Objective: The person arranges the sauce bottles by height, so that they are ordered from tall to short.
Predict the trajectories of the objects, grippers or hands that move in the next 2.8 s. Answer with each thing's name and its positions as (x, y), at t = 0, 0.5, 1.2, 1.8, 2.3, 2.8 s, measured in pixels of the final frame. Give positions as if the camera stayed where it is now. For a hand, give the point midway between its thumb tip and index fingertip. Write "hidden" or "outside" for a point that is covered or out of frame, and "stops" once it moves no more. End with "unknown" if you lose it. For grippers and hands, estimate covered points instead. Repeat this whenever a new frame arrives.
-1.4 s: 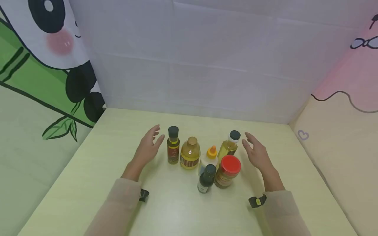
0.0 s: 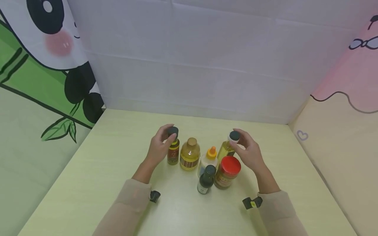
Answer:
tall yellow oil bottle with dark cap: (227, 149) (227, 149) (225, 142) (217, 133) (207, 128) (199, 124)
right hand: (225, 136) (226, 137) (222, 126) (215, 115) (204, 110) (194, 105)

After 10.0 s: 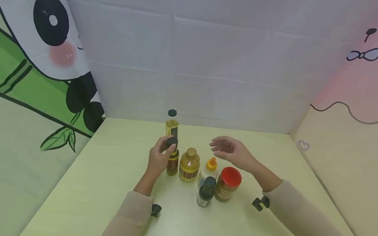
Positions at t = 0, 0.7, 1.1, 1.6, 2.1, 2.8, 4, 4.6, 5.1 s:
slim red-labelled bottle with black cap: (172, 159) (173, 159) (173, 159) (173, 159) (173, 159) (177, 154) (185, 143) (187, 137) (188, 136)
left hand: (169, 141) (169, 141) (169, 141) (170, 141) (170, 141) (175, 134) (183, 124) (184, 119) (184, 117)
right hand: (208, 148) (206, 160) (205, 163) stops

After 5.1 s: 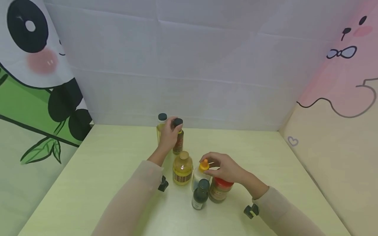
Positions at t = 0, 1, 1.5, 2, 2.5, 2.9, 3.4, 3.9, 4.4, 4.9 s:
left hand: (174, 121) (172, 120) (171, 124) (168, 127) (169, 135) (173, 141) (178, 148) (181, 153) stops
right hand: (197, 167) (195, 167) (196, 168) (196, 167) (195, 168) (196, 168) (197, 167) (196, 168) (196, 167) (197, 160)

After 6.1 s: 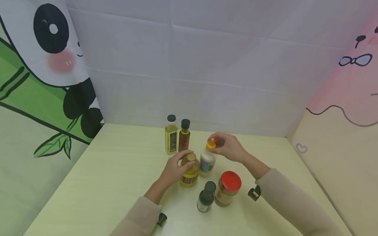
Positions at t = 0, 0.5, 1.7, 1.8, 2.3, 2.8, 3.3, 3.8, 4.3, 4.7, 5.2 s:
white squeeze bottle with orange nozzle: (207, 159) (206, 154) (201, 146) (201, 145) (200, 144) stops
right hand: (204, 146) (202, 141) (197, 133) (197, 133) (195, 132) (193, 131) (193, 131) (194, 131) (197, 132) (201, 133) (204, 136)

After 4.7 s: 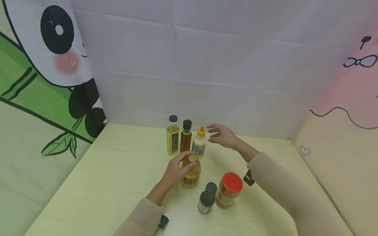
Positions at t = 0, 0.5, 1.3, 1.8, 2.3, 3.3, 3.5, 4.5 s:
right hand: (202, 134) (206, 137) (210, 149) (213, 155) (216, 162) (222, 179) stops

